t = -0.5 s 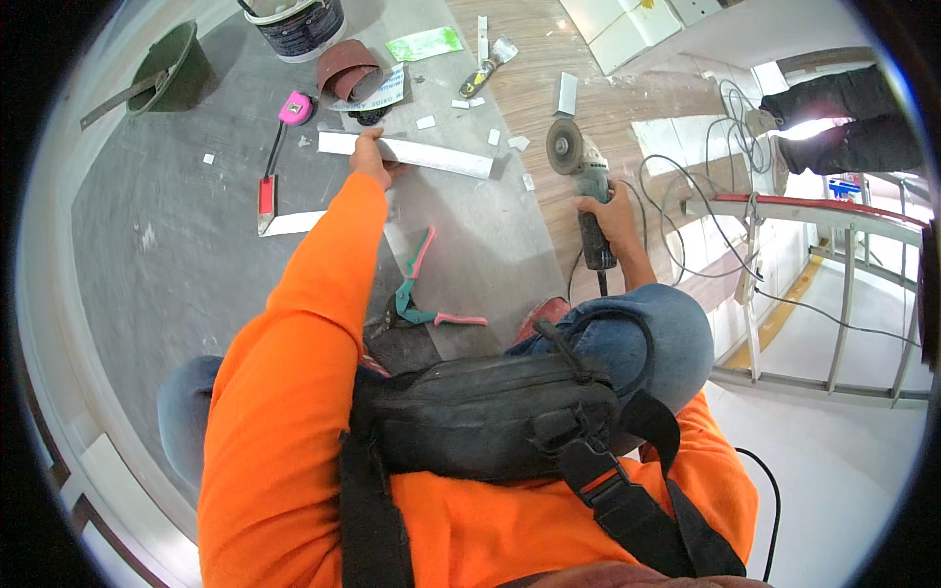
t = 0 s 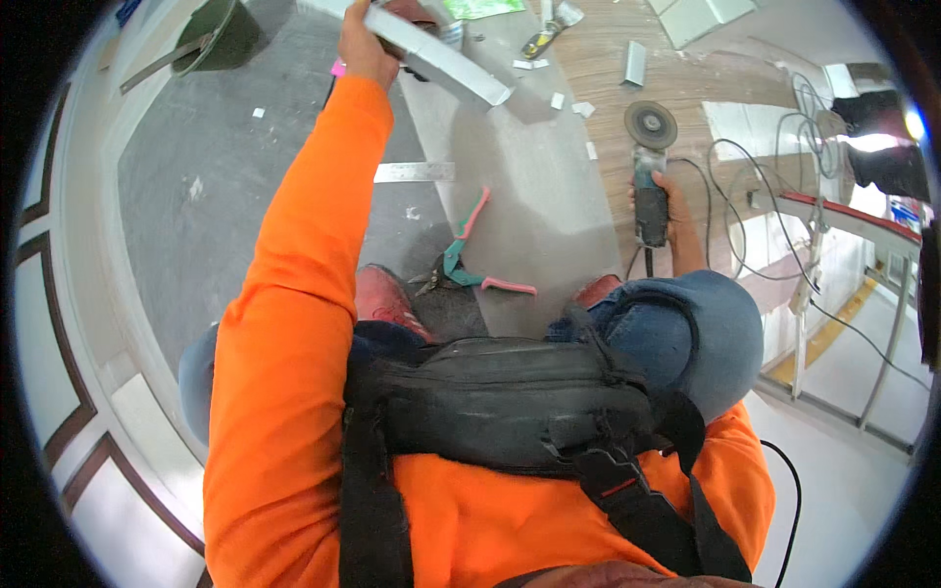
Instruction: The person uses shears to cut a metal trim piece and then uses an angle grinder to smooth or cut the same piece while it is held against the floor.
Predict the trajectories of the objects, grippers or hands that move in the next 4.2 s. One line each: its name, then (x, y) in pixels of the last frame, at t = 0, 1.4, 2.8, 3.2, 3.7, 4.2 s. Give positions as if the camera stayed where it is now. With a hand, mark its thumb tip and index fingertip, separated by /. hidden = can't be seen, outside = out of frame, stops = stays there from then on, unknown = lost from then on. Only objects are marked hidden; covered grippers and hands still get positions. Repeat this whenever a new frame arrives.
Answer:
long white metal trim piece: (419, 47) (317, 36) (339, 112) (338, 133) (328, 150) (352, 122)
angle grinder: (650, 179) (674, 189) stops
left hand: outside (375, 46)/(366, 37) (266, 81)/(300, 77) (264, 120)/(303, 104) (292, 106)/(325, 98) (364, 147)/(343, 127)
right hand: (683, 175)/(663, 183) (714, 205)/(721, 199) (624, 112)/(610, 90) (513, 97)/(502, 82) (512, 125)/(502, 115) (513, 282)/(460, 240)

